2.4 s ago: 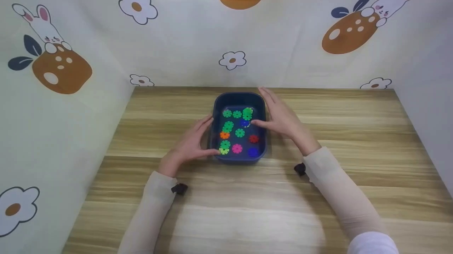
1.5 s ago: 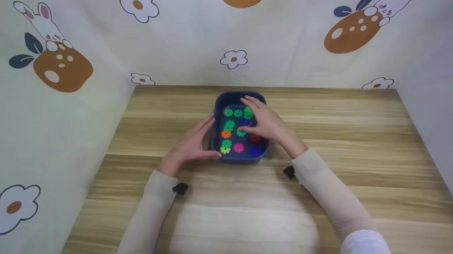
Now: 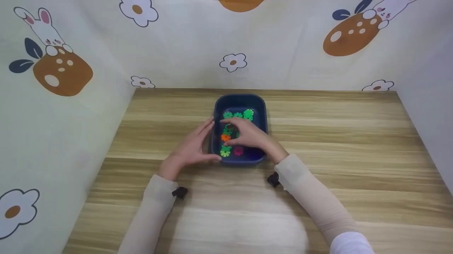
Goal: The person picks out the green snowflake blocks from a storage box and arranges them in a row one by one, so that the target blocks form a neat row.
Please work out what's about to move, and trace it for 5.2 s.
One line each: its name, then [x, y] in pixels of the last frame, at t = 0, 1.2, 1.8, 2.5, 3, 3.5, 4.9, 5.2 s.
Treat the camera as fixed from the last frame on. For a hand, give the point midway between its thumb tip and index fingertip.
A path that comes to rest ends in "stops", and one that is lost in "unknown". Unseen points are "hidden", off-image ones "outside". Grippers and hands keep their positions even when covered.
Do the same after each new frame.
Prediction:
green snowflake block: [226, 149] [226, 149] [228, 151] [229, 152] [227, 151] [227, 145] [235, 127] [239, 120]
right hand: [220, 135] [224, 149] [226, 151] [225, 151] [224, 148] [224, 143] [233, 123] [237, 118]

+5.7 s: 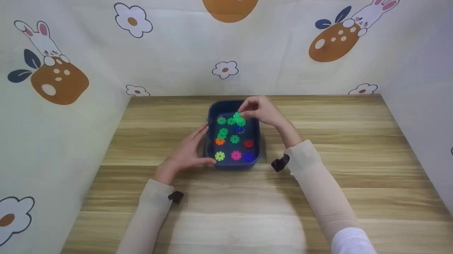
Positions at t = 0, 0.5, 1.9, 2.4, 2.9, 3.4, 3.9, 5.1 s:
green snowflake block: [239, 117] [245, 111] [271, 105] [273, 107] [274, 110] [274, 113] stops
right hand: [237, 115] [245, 110] [272, 104] [274, 108] [275, 111] [276, 114] [276, 115] [276, 110]

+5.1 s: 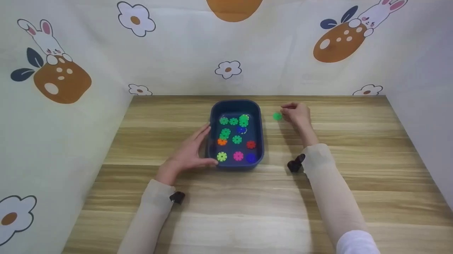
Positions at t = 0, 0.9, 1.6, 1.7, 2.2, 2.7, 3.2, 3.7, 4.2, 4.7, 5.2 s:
right hand: [279, 110] [269, 106] [259, 108] [257, 108] [248, 110] [237, 115] [228, 119] [225, 122] [223, 129] [223, 138] [224, 138]

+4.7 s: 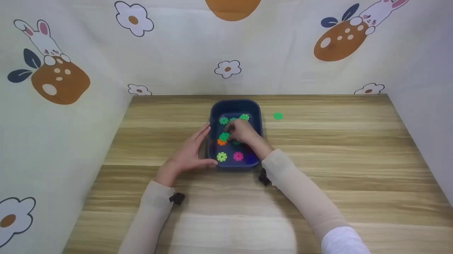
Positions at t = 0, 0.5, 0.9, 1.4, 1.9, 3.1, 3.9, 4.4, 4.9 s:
green snowflake block: [225, 136] [224, 138] [223, 137] [222, 136] [222, 133] [229, 119] [247, 109] [258, 106] [269, 105]
right hand: [223, 138] [223, 138] [222, 135] [221, 133] [221, 130] [229, 117] [248, 107] [259, 105] [270, 104]

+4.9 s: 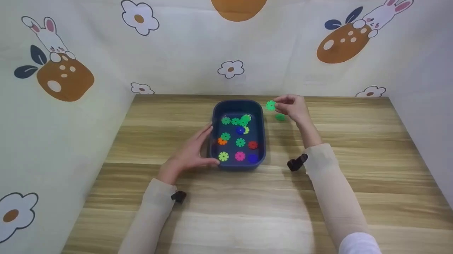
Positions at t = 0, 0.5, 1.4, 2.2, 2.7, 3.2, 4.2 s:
green snowflake block: [271, 106] [283, 107] [291, 115] stops
right hand: [272, 105] [284, 107] [292, 115] [292, 113] [290, 110] [286, 108] [269, 107]

